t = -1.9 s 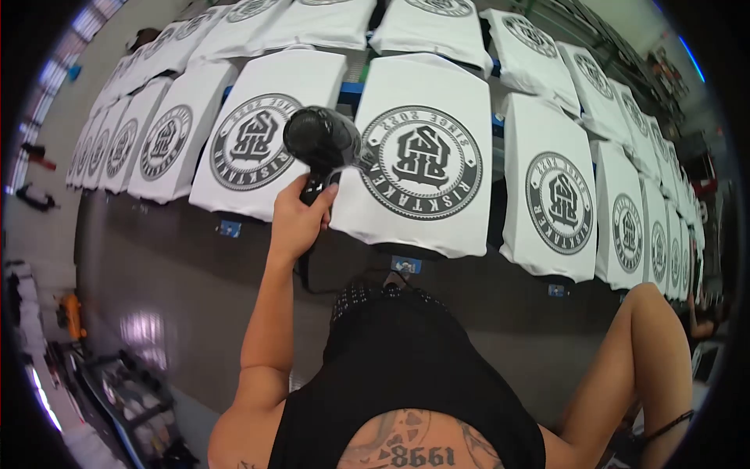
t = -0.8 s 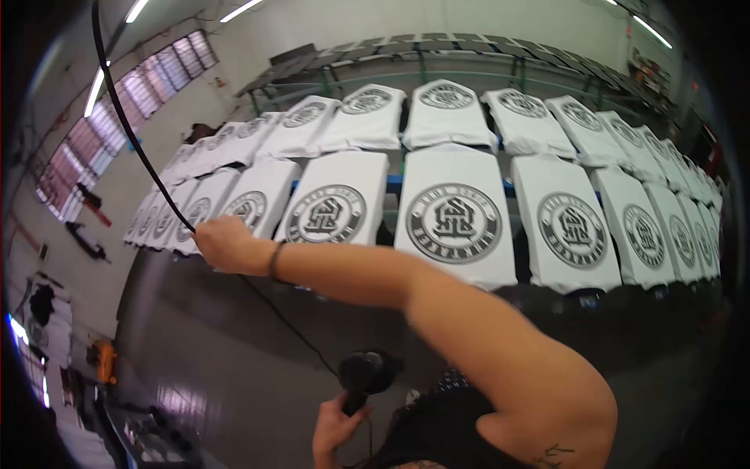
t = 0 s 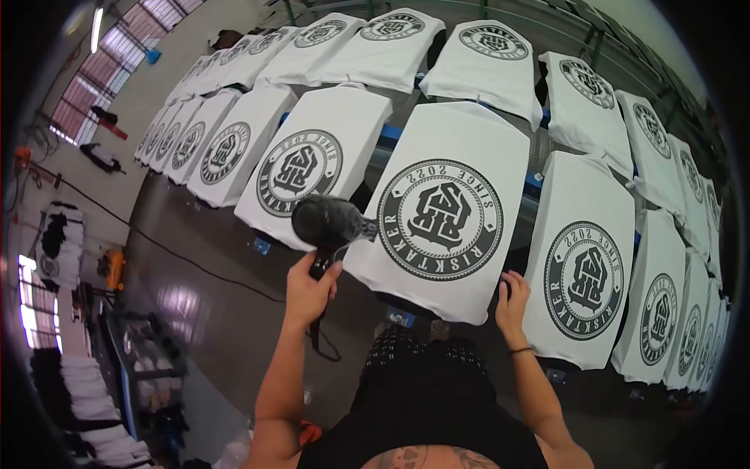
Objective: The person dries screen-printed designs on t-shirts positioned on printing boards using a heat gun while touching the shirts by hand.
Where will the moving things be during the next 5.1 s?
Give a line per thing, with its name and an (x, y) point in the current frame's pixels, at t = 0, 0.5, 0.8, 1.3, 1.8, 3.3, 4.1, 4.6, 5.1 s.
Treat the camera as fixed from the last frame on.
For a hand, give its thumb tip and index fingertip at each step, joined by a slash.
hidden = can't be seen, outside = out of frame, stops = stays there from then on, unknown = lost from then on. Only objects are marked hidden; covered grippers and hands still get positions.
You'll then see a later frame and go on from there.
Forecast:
black hair-dryer-style heat gun with cord: (328, 224) (360, 171) (345, 190) (390, 230) (468, 227) (451, 220) (359, 158) (356, 178) (409, 233)
left hand: (341, 264)/(335, 267) (361, 204)/(357, 205) (344, 224)/(343, 224) (381, 265)/(380, 256) (464, 266)/(453, 253) (451, 257)/(441, 245) (359, 190)/(355, 191) (356, 212)/(352, 213) (414, 268)/(409, 268)
right hand: (499, 284)/(503, 275) (482, 266)/(504, 254) (482, 265)/(504, 254) (486, 267)/(506, 256) (499, 285)/(502, 279) (488, 264)/(498, 244) (469, 260)/(486, 240) (470, 261)/(487, 237) (477, 265)/(488, 239)

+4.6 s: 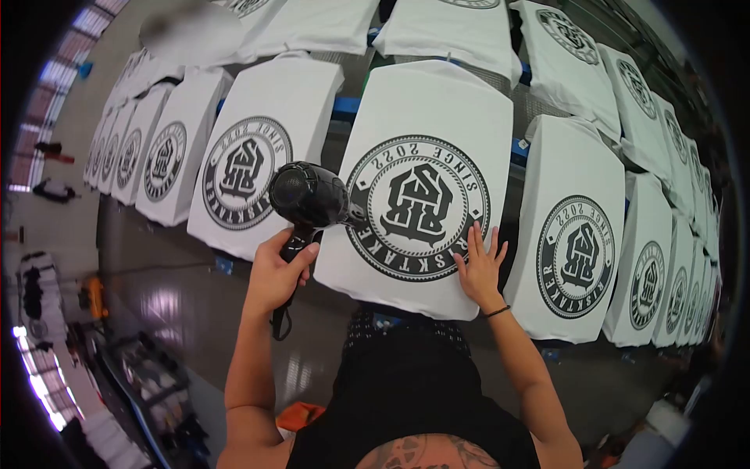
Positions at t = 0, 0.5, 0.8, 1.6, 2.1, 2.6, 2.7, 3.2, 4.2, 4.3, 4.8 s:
black hair-dryer-style heat gun with cord: (311, 198) (388, 263) (397, 224) (408, 126) (354, 170) (369, 214) (374, 206) (389, 180) (421, 156) (421, 152) (393, 153)
left hand: (318, 247)/(314, 243) (400, 308)/(394, 302) (417, 275)/(406, 270) (412, 174)/(402, 175) (369, 219)/(361, 222) (385, 265)/(377, 263) (388, 257)/(380, 255) (390, 235)/(382, 225) (430, 213)/(417, 203) (426, 207)/(415, 200) (394, 204)/(385, 200)
right hand: (457, 256)/(473, 228) (464, 261)/(475, 231) (475, 281)/(468, 285) (616, 258)/(575, 263) (604, 249)/(542, 288) (581, 170)/(542, 140) (597, 173)/(559, 141) (505, 210)/(532, 187) (416, 338)/(400, 305) (410, 339)/(397, 306) (428, 293)/(443, 258)

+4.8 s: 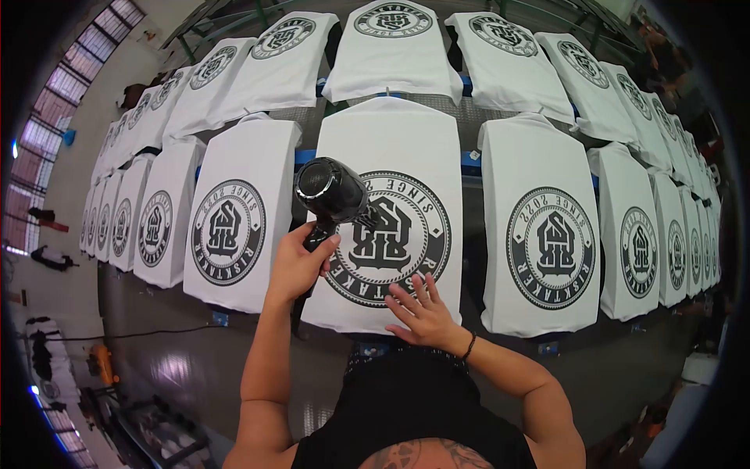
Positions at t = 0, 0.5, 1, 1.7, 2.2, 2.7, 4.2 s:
black hair-dryer-style heat gun with cord: (332, 195) (338, 196) (389, 166) (302, 163) (314, 154) (422, 163) (360, 298)
left hand: (338, 238)/(334, 236) (338, 242)/(335, 237) (392, 211)/(381, 213) (322, 192)/(319, 201) (329, 184)/(325, 193) (421, 203)/(413, 206) (386, 333)/(379, 335)
right hand: (397, 313)/(400, 278) (537, 319)/(537, 339) (445, 240)/(452, 224) (431, 272)/(434, 240) (432, 278)/(437, 246) (447, 268)/(454, 245) (443, 287)/(440, 264)

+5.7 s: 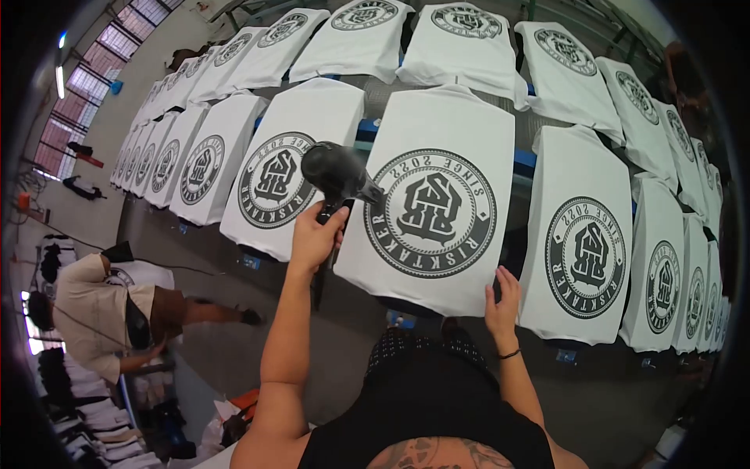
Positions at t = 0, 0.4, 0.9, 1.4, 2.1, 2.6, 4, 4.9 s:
black hair-dryer-style heat gun with cord: (336, 174) (345, 230) (425, 239) (472, 186) (332, 202) (393, 174) (413, 159) (371, 141)
left hand: (346, 211)/(343, 215) (364, 265)/(360, 272) (435, 281)/(428, 281) (465, 230)/(456, 219) (336, 242)/(337, 237) (395, 215)/(392, 209) (422, 195)/(416, 198) (377, 177)/(370, 171)
right hand: (491, 287)/(500, 271) (546, 200)/(514, 198) (480, 317)/(470, 299) (493, 272)/(533, 234) (421, 274)/(439, 228) (476, 243)/(488, 210) (466, 256)/(450, 265) (487, 248)/(510, 227)

